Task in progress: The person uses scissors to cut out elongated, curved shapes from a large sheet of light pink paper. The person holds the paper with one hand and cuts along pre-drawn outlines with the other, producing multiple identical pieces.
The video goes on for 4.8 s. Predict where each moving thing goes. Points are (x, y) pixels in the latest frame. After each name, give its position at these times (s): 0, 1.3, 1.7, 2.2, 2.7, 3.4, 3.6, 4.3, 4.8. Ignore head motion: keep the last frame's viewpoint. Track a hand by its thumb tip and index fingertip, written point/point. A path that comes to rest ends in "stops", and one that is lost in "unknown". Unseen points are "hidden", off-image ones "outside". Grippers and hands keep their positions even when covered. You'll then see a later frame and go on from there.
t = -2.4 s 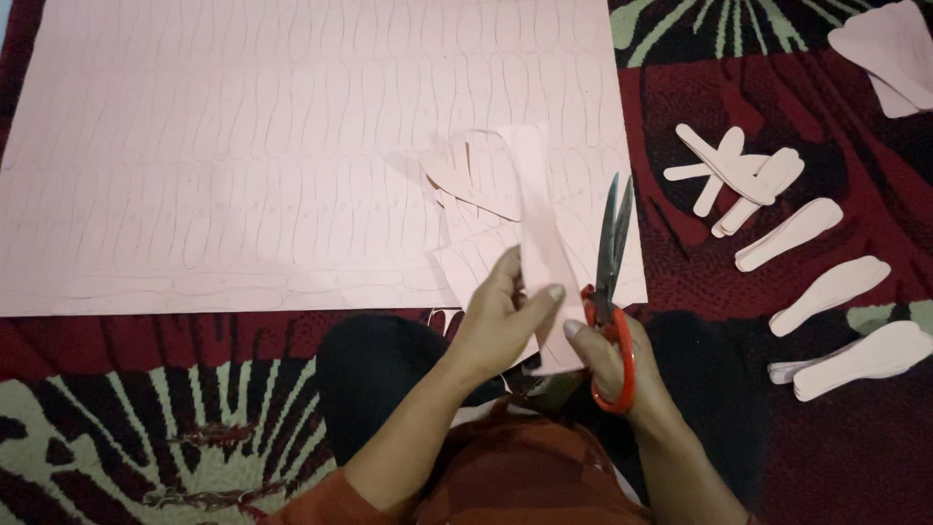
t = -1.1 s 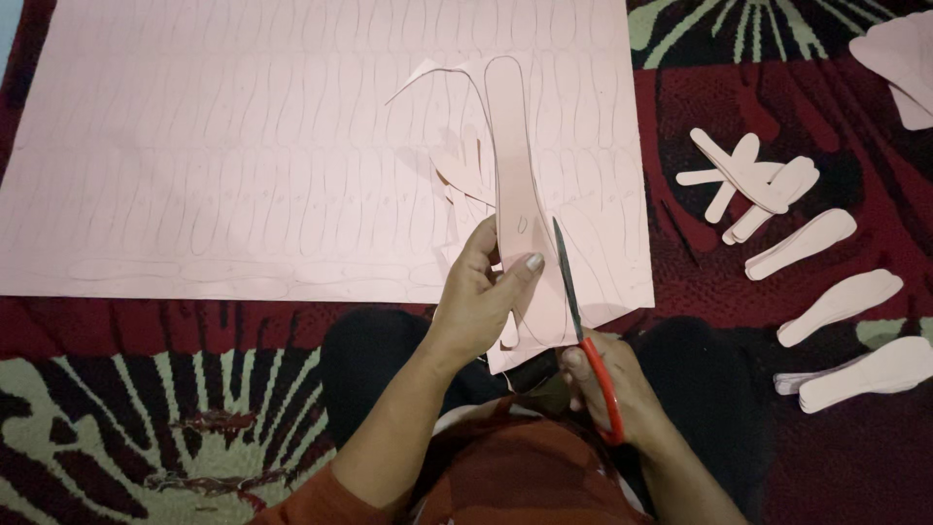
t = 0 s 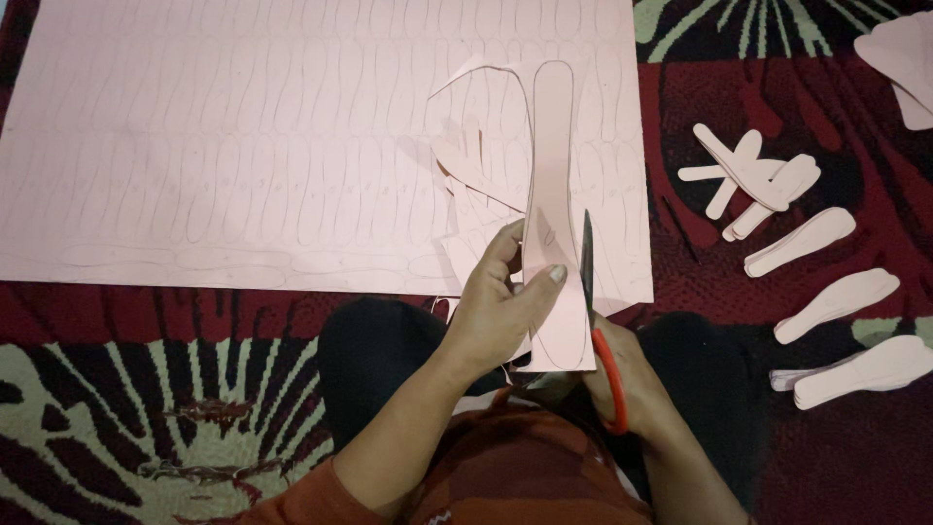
orange-handled scissors: (593, 321) (597, 331) (593, 324) (592, 318) (599, 308) (582, 300) (578, 289) (587, 295) (580, 293)
pink paper strip with traced outline: (553, 227) (568, 272) (564, 267) (556, 266) (572, 301) (559, 303) (563, 311) (577, 331) (573, 335)
left hand: (559, 270)/(553, 223) (567, 281)/(565, 240) (565, 276)/(563, 238) (555, 252)/(546, 214) (566, 271)/(561, 235) (558, 252)/(551, 220) (551, 246)/(536, 206) (565, 264)/(547, 222) (544, 237)/(533, 219)
right hand: (570, 344)/(555, 322) (555, 350)/(548, 331) (572, 336)/(552, 325) (575, 332)/(556, 331) (573, 334)/(551, 308) (566, 343)/(550, 337) (567, 330)/(549, 321) (570, 320)/(553, 312) (572, 323)/(557, 317)

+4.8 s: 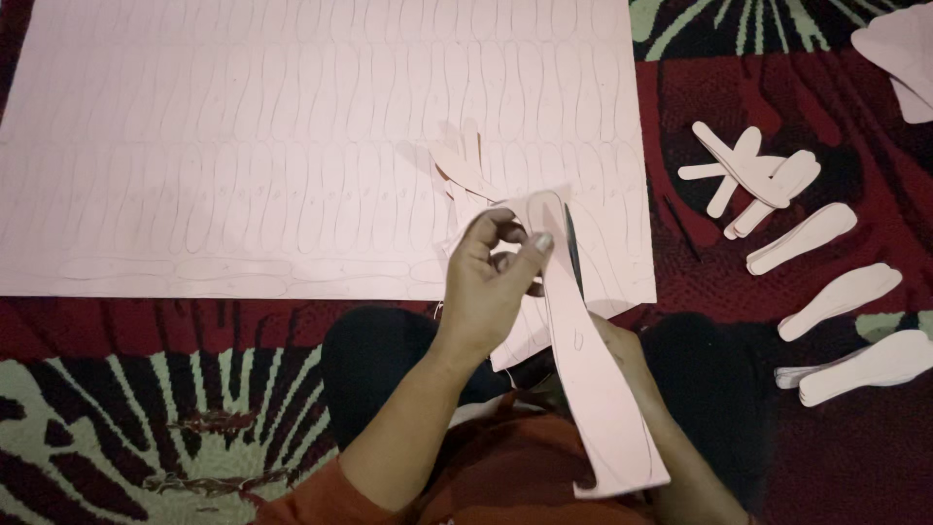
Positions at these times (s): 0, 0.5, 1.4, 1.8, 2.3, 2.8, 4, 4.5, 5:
orange-handled scissors: (582, 295) (599, 295) (600, 302) (609, 293) (612, 290) (608, 286) (596, 320) (612, 285) (600, 295)
pink paper strip with traced outline: (577, 338) (596, 371) (593, 368) (589, 374) (590, 372) (550, 375) (466, 368) (498, 289) (450, 301)
left hand: (546, 240)/(534, 223) (569, 263)/(559, 244) (567, 259)/(558, 247) (584, 254)/(579, 251) (592, 252)/(588, 251) (585, 265)/(579, 252) (543, 294)/(539, 281) (553, 287)/(563, 227) (561, 264)/(570, 238)
right hand: (575, 325)/(560, 318) (580, 319)/(567, 315) (579, 326)/(567, 316) (579, 317)/(574, 296) (584, 305)/(573, 293) (585, 308)/(572, 287) (586, 346)/(593, 363) (594, 299)/(571, 321) (587, 313)/(557, 316)

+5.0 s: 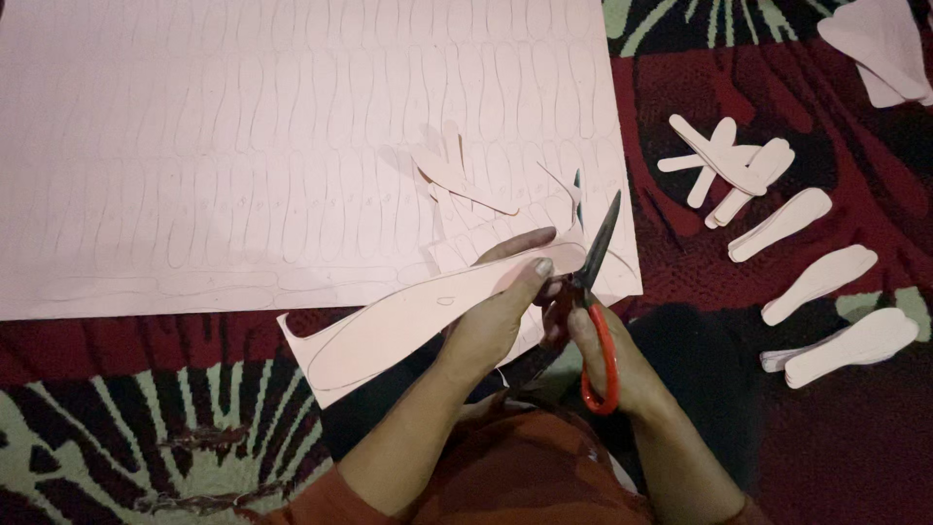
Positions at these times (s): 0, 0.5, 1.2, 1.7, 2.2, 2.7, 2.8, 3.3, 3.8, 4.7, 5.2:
orange-handled scissors: (586, 290) (582, 299) (582, 297) (573, 307) (572, 306) (579, 304) (578, 305) (576, 312) (570, 309) (570, 310) (563, 314)
pink paper strip with traced outline: (437, 303) (422, 280) (431, 220) (429, 201) (449, 166) (470, 157) (475, 155) (485, 150) (481, 147) (505, 169) (496, 177)
left hand: (545, 260)/(554, 235) (532, 257)/(539, 227) (559, 264)/(545, 231) (547, 266)/(528, 227) (535, 251)/(516, 226) (550, 256)/(539, 228) (549, 258)/(537, 224) (544, 260)/(527, 211) (533, 244)/(514, 201) (541, 263)/(526, 224) (520, 233)/(503, 199)
right hand: (574, 308)/(546, 313) (572, 317)/(555, 337) (568, 319)/(550, 332) (561, 326)/(550, 336) (559, 325)/(549, 335) (568, 325)/(554, 336) (568, 326)/(557, 339) (564, 332)/(568, 351) (556, 329)/(562, 355) (550, 331)/(553, 346) (544, 334)/(545, 346)

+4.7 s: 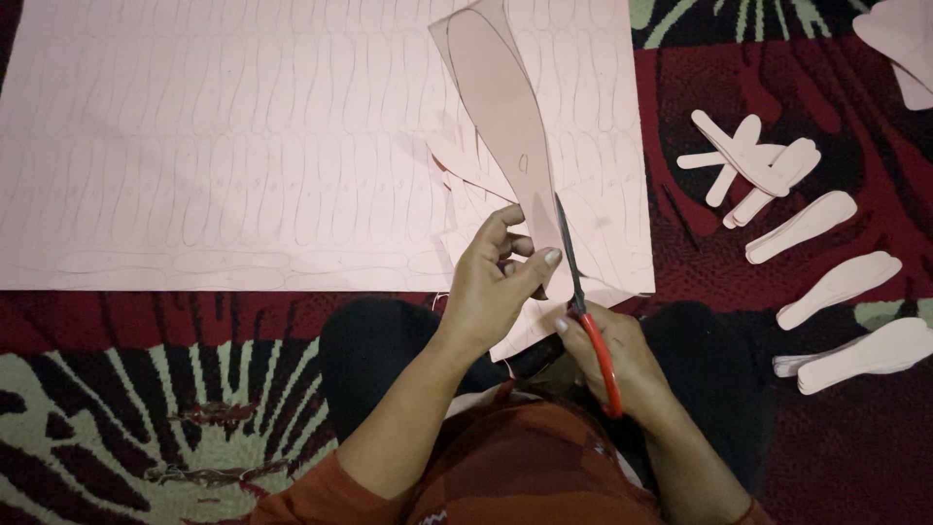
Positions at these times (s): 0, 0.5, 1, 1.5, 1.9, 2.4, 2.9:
pink paper strip with traced outline: (522, 159) (512, 167) (554, 200) (546, 196) (535, 208) (560, 239) (544, 240)
left hand: (554, 256)/(541, 216) (534, 225)/(518, 190) (569, 258)/(561, 220) (566, 256)/(553, 220) (538, 216)/(528, 190) (565, 251)/(559, 228) (545, 223)/(538, 199)
right hand: (559, 325)/(562, 340) (553, 327)/(554, 339) (563, 318)/(561, 313) (561, 320)/(560, 314) (552, 332)/(549, 318) (560, 326)/(555, 310) (570, 333)/(556, 326)

